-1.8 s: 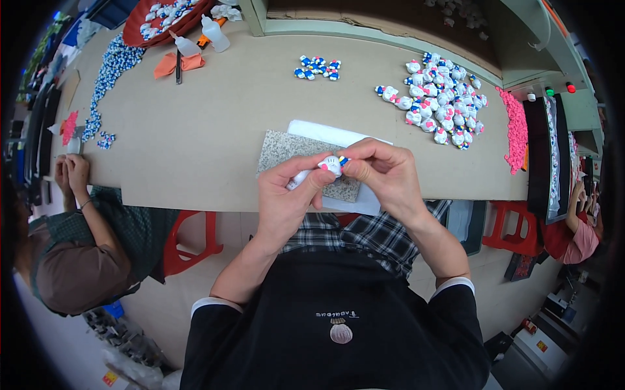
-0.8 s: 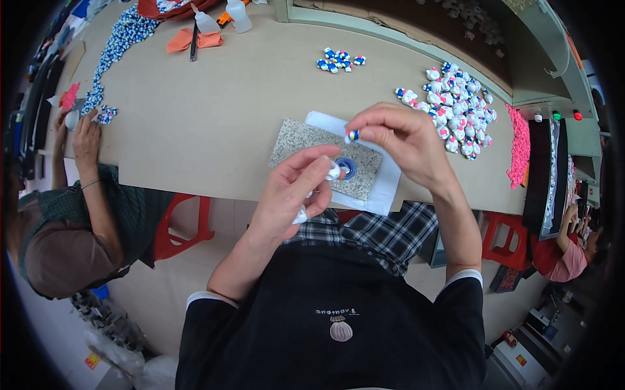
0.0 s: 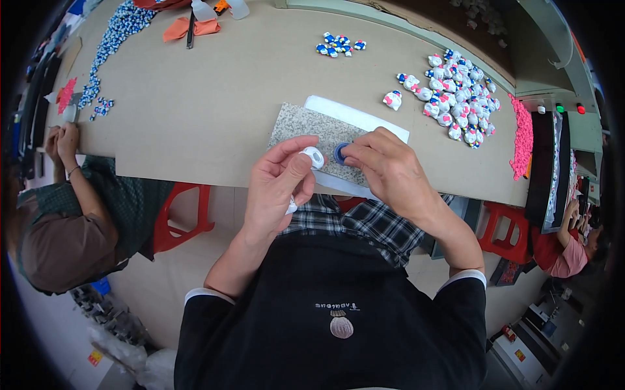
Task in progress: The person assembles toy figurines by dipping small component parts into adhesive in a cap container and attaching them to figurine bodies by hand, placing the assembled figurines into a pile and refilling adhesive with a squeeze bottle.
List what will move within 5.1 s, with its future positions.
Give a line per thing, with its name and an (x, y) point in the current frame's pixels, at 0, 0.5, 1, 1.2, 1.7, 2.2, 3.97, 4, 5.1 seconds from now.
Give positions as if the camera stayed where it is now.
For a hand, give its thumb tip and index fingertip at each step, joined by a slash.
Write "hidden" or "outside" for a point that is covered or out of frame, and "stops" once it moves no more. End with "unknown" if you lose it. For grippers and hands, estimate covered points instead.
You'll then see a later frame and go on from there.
white cat figurine head: (311, 158) (327, 154) (336, 113) (331, 90) (346, 101) stops
blue figurine body: (344, 154) (339, 153) (349, 116) (351, 111) (357, 100) stops
white cat figurine head: hidden hidden hidden hidden (275, 127) (299, 158) (302, 86) (302, 86) (304, 74)
blue figurine body: (359, 45) (359, 45) (359, 45) (362, 46) (370, 101) (343, 156) (314, 89) (313, 89) (314, 79)
white cat figurine head: (291, 206) (310, 202) (292, 178) (285, 168) (267, 143) (287, 184) (272, 91) (274, 90) (293, 158)
blue figurine body: hidden hidden hidden hidden hidden (345, 51) (349, 51) (347, 51) (351, 152)
left hand: (306, 154)/(316, 142) (332, 165)/(327, 146) (341, 120)/(334, 108) (340, 97)/(326, 90) (258, 88)/(282, 93) (287, 145)/(310, 135) (306, 91)/(303, 82) (306, 89)/(302, 81) (291, 163)/(293, 137)
right hand: (358, 162)/(349, 152) (345, 159)/(338, 147) (365, 104)/(360, 92) (367, 51)/(363, 40) (377, 100)/(360, 96) (359, 160)/(349, 148) (354, 65)/(354, 54) (351, 58)/(353, 48) (359, 161)/(356, 148)

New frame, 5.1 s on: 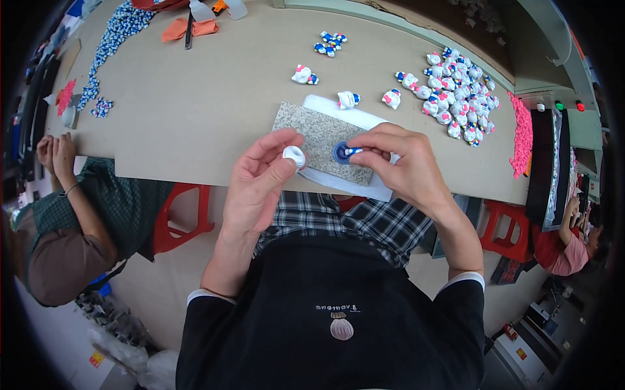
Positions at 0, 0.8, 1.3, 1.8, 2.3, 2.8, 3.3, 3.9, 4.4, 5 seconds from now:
white cat figurine head: (293, 157) (332, 154) (373, 93) hidden hidden hidden hidden hidden hidden hidden
blue figurine body: (352, 151) (344, 151) (384, 87) hidden hidden hidden hidden hidden hidden hidden
white cat figurine head: hidden hidden hidden hidden hidden hidden outside (286, 90) (330, 124) (307, 148)
blue figurine body: hidden hidden hidden hidden hidden hidden (340, 38) (341, 40) (345, 108) (341, 151)
white cat figurine head: hidden hidden hidden hidden hidden hidden outside (280, 113) (283, 132) (286, 155)
white cat figurine head: hidden hidden hidden hidden hidden hidden outside (268, 147) hidden hidden
left hand: (291, 162)/(293, 136) (335, 167)/(333, 144) (280, 74)/(274, 61) (313, 16)/(311, 7) outside outside outside (272, 88)/(294, 73) (327, 112)/(339, 112) (305, 153)/(312, 135)
right hand: (360, 160)/(357, 146) (344, 155)/(338, 147) (381, 87)/(382, 82) (367, 88)/(366, 78) (405, 87)/(406, 78) (398, 90)/(407, 79) (382, 54)/(379, 44) (352, 42)/(345, 32) (355, 120)/(340, 97) (364, 161)/(348, 149)

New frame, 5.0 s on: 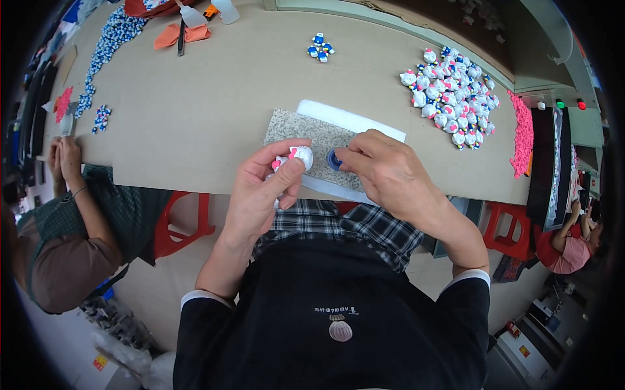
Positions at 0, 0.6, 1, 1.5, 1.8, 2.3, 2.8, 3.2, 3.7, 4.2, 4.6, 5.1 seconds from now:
white cat figurine head: (301, 157) (327, 163) (333, 160) (296, 85) (274, 83) stops
blue figurine body: (336, 158) (344, 162) (348, 160) (293, 115) (265, 93) stops
white cat figurine head: (280, 164) (303, 172) (312, 167) (276, 86) (250, 103) (277, 144) (309, 158) (330, 159) (373, 108) (383, 100) stops
blue figurine body: hidden hidden hidden (323, 55) (346, 64) (341, 159) (351, 152) (343, 158) (380, 107) (373, 91) stops
white cat figurine head: hidden hidden hidden hidden (241, 125) (261, 158) (284, 172) (300, 170) (312, 130) (277, 149) (290, 158) (291, 165)
blue figurine body: hidden hidden hidden hidden (331, 45) (331, 45) (331, 45) (331, 45) (331, 45) (335, 41) (360, 104) (337, 159)
white cat figurine head: hidden hidden hidden hidden (239, 144) (261, 188) (285, 200) (283, 197) (280, 193) (277, 189) (274, 206) hidden
left hand: (299, 161)/(307, 142) (327, 174)/(325, 151) (335, 171)/(332, 152) (298, 88)/(287, 83) (252, 90)/(268, 81) (269, 140)/(284, 122) (308, 164)/(312, 140) (333, 170)/(327, 146) (345, 128)/(338, 97) (262, 126)/(292, 119) (286, 156)/(304, 141) (290, 162)/(302, 149)
right hand: (359, 166)/(343, 155) (352, 168)/(344, 150) (348, 162)/(341, 148) (320, 59)/(321, 44) (348, 73)/(346, 66) (353, 163)/(344, 152) (362, 157)/(351, 143) (349, 161)/(340, 147) (385, 110)/(376, 102) (335, 46)/(336, 35) (368, 112)/(363, 96) (354, 166)/(341, 153)

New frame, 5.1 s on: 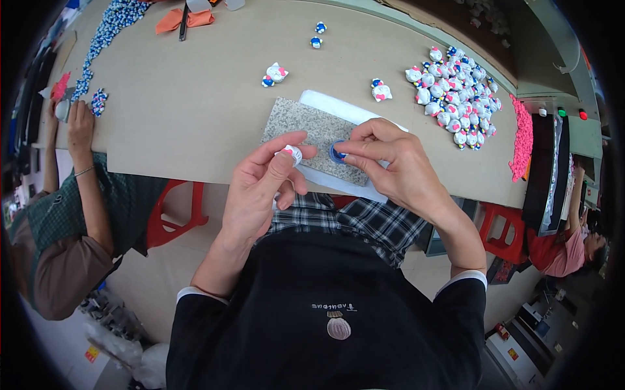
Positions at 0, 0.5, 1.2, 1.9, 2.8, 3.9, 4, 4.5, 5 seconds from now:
blue figurine body: (268, 81) (268, 81) (268, 81) (288, 78) hidden (402, 86) stops
white cat figurine head: (291, 155) (306, 161) (327, 164) (249, 82) hidden (387, 72) stops
blue figurine body: (339, 151) (352, 146) (343, 166) (265, 85) (385, 84) stops
white cat figurine head: hidden hidden hidden hidden (255, 103) (316, 195) (315, 186) (325, 168) (337, 164)
blue figurine body: (320, 28) (320, 28) (320, 28) (320, 28) (322, 30) (339, 153) (344, 156) (346, 166) (354, 162)
left hand: (290, 152)/(303, 140) (305, 166)/(308, 147) (332, 177)/(326, 153) (255, 86)/(251, 77) (242, 81)/(250, 60) (317, 213)/(326, 178) (316, 203)/(321, 168) (323, 178)/(321, 152) (338, 177)/(333, 151)
right hand: (355, 159)/(343, 145) (366, 150)/(352, 137) (347, 175)/(341, 158) (301, 86)/(292, 71) (326, 34)/(318, 24) (352, 164)/(344, 153) (353, 162)/(348, 150) (357, 164)/(346, 155) (352, 165)/(345, 154)

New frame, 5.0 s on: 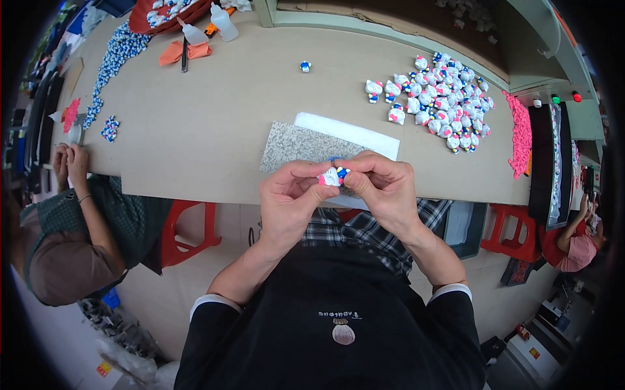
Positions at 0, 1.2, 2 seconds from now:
white cat figurine head: (330, 177) (372, 106) hidden
handful of blue figurine bodies: (110, 129) (132, 108) (352, 62)
left hand: (332, 189)/(326, 166) (141, 102)/(135, 98) (348, 76)/(351, 55)
right hand: (344, 177)/(337, 168) (376, 99)/(374, 93) (383, 94)/(385, 84)

